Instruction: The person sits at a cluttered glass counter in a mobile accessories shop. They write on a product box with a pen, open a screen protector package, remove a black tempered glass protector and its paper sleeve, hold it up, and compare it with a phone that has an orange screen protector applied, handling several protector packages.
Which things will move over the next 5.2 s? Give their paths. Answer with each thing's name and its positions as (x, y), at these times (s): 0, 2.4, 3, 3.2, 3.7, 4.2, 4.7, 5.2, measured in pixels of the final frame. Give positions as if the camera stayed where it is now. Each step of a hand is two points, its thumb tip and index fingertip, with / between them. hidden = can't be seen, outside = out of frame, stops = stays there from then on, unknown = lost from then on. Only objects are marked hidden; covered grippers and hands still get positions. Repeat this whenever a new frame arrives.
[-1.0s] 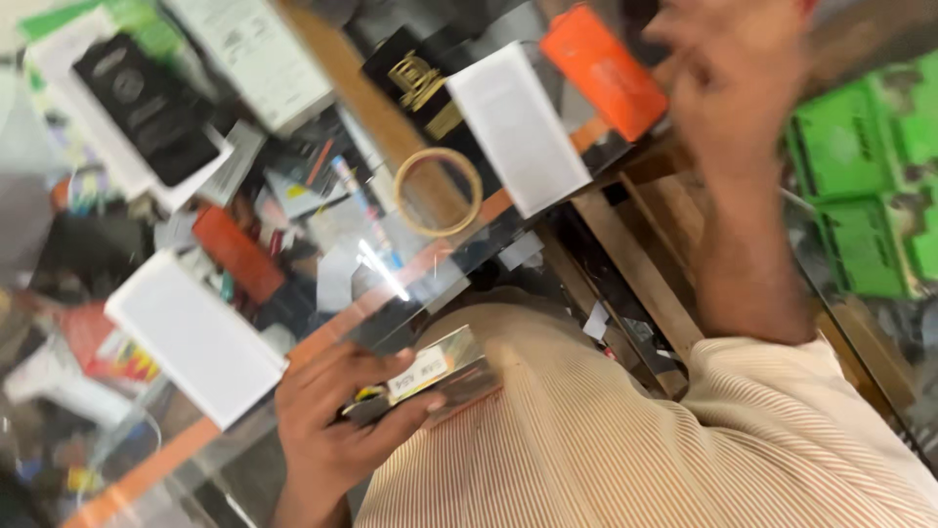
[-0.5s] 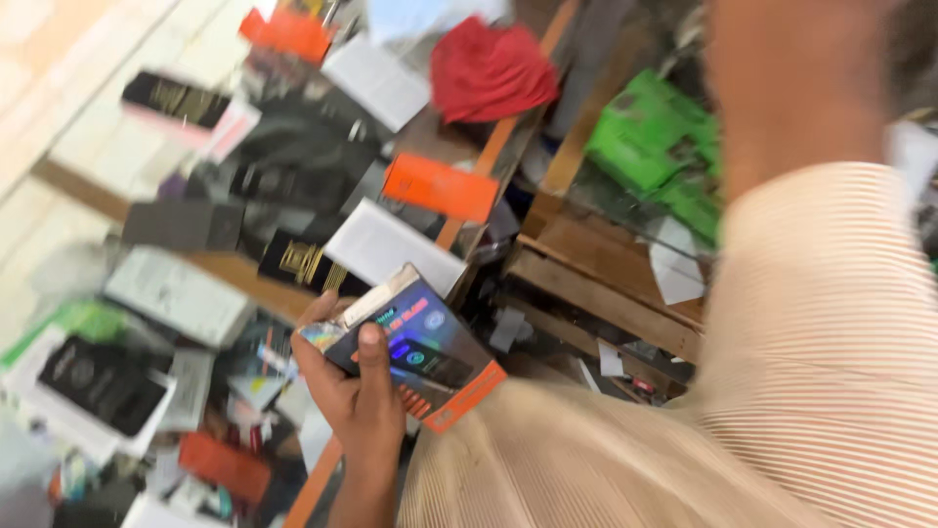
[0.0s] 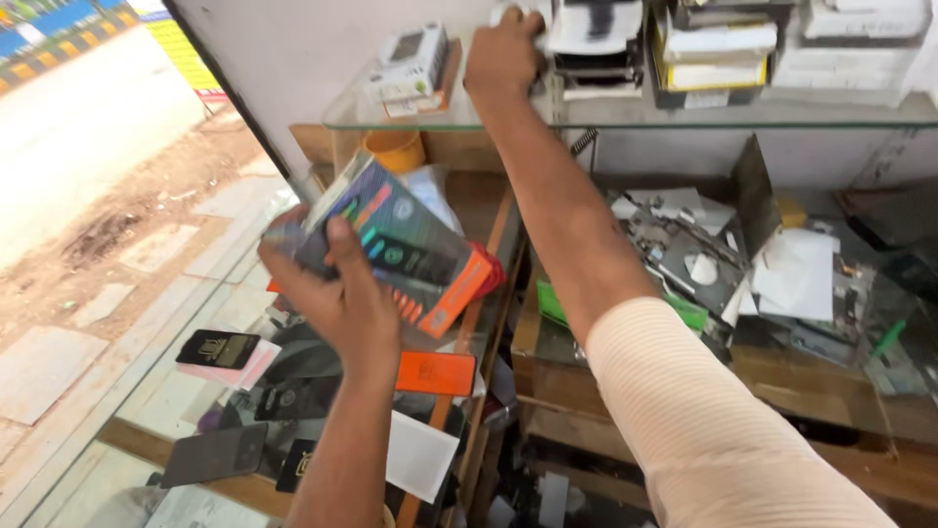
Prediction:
right hand: (470, 57)/(485, 32) outside outside outside outside outside outside outside

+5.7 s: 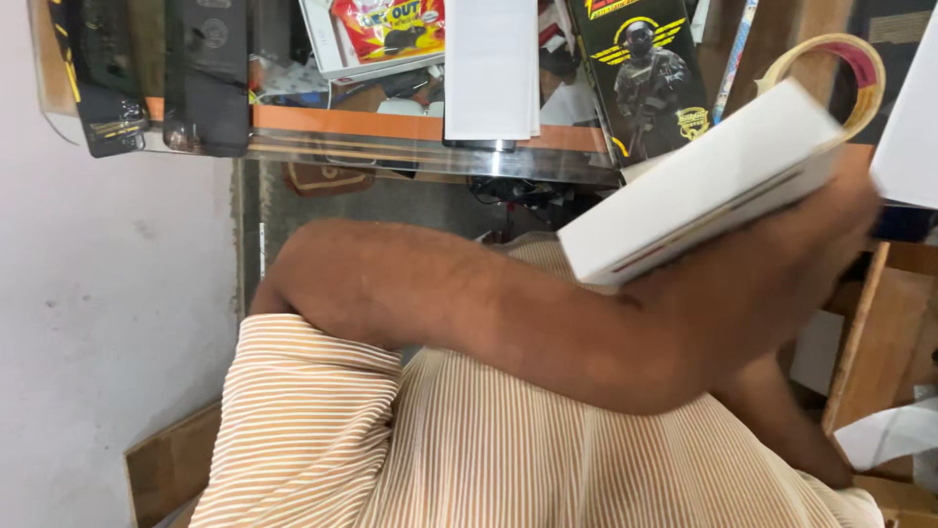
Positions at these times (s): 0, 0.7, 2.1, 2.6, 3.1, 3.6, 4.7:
white GLASS box with yellow logo: (701, 183) (535, 178) (697, 125) (610, 70) (675, 63) stops
black protector with gold D+ logo: hidden (700, 251) (804, 252) (925, 321) (854, 238) (701, 161) (690, 219)
white paper sleeve: hidden hidden (738, 218) (897, 218) (703, 297) (656, 295) (722, 290)
left hand: (743, 245)/(868, 208) (587, 238)/(617, 143) (684, 179)/(793, 147) (589, 137)/(691, 9) (705, 282)/(718, 253) (658, 221)/(633, 135) (697, 255)/(656, 142)
right hand: (729, 238)/(713, 193) (703, 266)/(711, 244) (748, 247)/(771, 228) outside/(930, 275) (808, 282)/(852, 198) (679, 306)/(678, 219) (671, 291)/(696, 272)

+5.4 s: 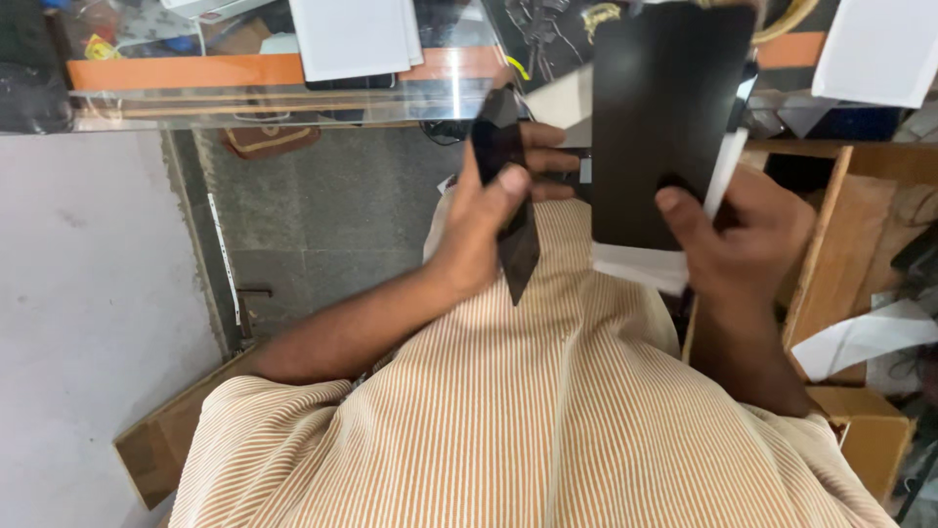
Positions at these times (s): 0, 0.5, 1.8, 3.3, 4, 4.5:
black protector with gold D+ logo: (510, 191) (483, 186) (463, 190) (581, 227) (344, 163) (293, 132)
black protector with gold D+ logo: (667, 129) (537, 174) (733, 97) hidden (612, 24) (506, 93)
white paper sleeve: (660, 264) (591, 239) (705, 197) (743, 136) (580, 156) (497, 209)
left hand: (512, 170)/(521, 107) (513, 172)/(495, 112) (387, 137)/(527, 95) (557, 280)/(586, 223) (330, 186)/(384, 144) (269, 158)/(344, 157)
right hand: (651, 194)/(664, 196) (544, 257)/(576, 213) (694, 202)/(688, 171) (766, 135)/(752, 89) (590, 144)/(581, 112) (499, 193)/(498, 164)

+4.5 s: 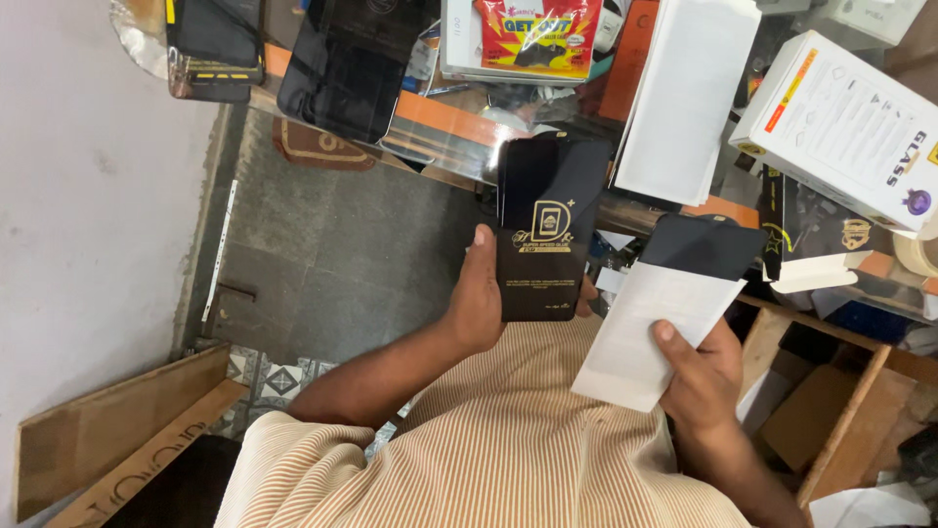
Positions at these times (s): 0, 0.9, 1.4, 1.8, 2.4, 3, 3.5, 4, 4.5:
black protector with gold D+ logo: (550, 227) (536, 231) (527, 240) (527, 242) (518, 200) (478, 156) stops
black protector with gold D+ logo: (701, 249) (645, 266) (703, 259) (717, 265) (704, 261) (672, 257) (589, 273) (524, 244) (497, 224)
white paper sleeve: (655, 337) (613, 358) (636, 347) (647, 349) (637, 349) (621, 348) (580, 349) (553, 358) (535, 342)
left hand: (480, 228)/(543, 249) (475, 245)/(528, 249) (461, 251)/(541, 270) (466, 241)/(556, 261) (479, 214)/(528, 223) (396, 187)/(431, 147) (559, 295)/(565, 285) (463, 203)/(477, 222) (421, 190)/(431, 228)
right hand: (668, 327)/(662, 298) (619, 346)/(631, 307) (652, 343)/(670, 297) (663, 349)/(688, 301) (653, 345)/(666, 304) (634, 339)/(652, 298) (589, 338)/(581, 313) (559, 356)/(551, 331) (538, 342)/(532, 318)

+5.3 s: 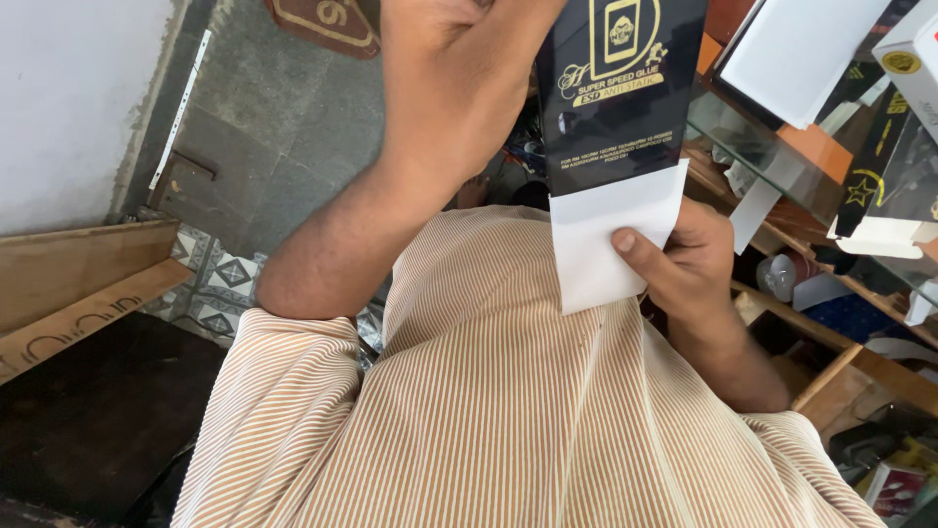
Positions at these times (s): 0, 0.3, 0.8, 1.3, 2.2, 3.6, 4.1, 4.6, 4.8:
black protector with gold D+ logo: (619, 66) (614, 66) (550, 84) (576, 123) (571, 139) hidden hidden hidden hidden
white paper sleeve: (616, 239) (606, 239) (565, 244) (553, 218) (550, 204) outside stops
black D Plus ESD protector with gold artwork: hidden hidden hidden hidden outside outside outside outside (706, 36)
left hand: outside/(563, 43) outside/(573, 31) (559, 138)/outside (544, 209)/(541, 31) (551, 162)/(520, 152) outside outside (777, 51)/outside (669, 77)/(685, 79)
right hand: (623, 234)/(614, 212) (617, 232)/(607, 209) (580, 231)/(572, 211) (570, 198)/(556, 180) (566, 177)/(549, 159) (628, 234)/(618, 207) (700, 209)/(693, 184) (735, 102)/(739, 36) (708, 120)/(696, 68)

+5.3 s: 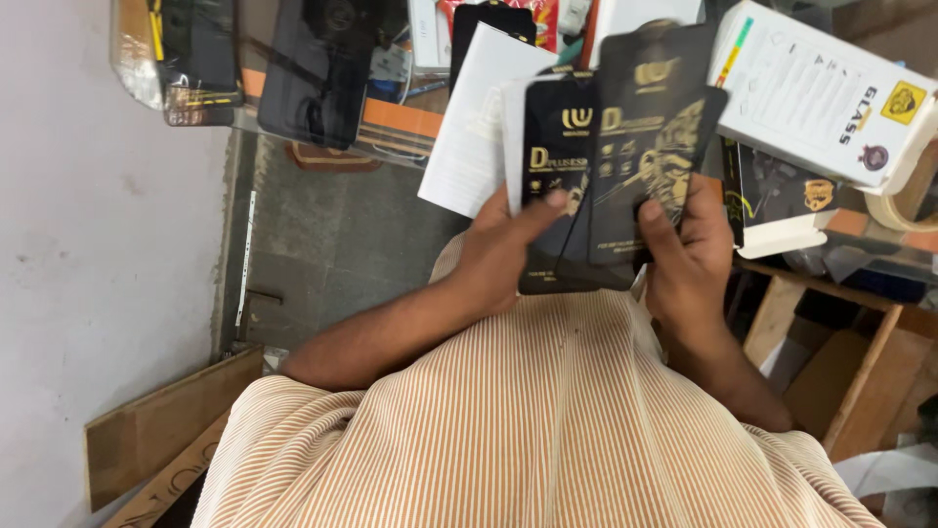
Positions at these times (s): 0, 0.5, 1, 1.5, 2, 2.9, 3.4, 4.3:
black D Plus ESD protector with gold artwork: (648, 147) (707, 170) (744, 167) (672, 192) (569, 288) (627, 208) (613, 166) (663, 173)
black D Plus ESD protector with white backing: (557, 179) (570, 187) (520, 169) (522, 184) hidden hidden hidden hidden
black 6D screen protector: (706, 120) (616, 232) (595, 161) (595, 178) (581, 168) (580, 146) (490, 119) (513, 124)
left hand: (556, 196)/(571, 174) (548, 191)/(570, 170) (557, 215)/(560, 171) (565, 223)/(569, 182) (540, 188)/(574, 176) (528, 207)/(522, 167) (452, 180)/(444, 142) (569, 154)/(518, 70)
right hand: (650, 202)/(652, 169) (708, 211)/(718, 160) (743, 208)/(764, 154) (673, 225)/(693, 169) (583, 264)/(620, 181) (576, 259)/(617, 172) (589, 252)/(635, 165) (619, 261)/(667, 175)

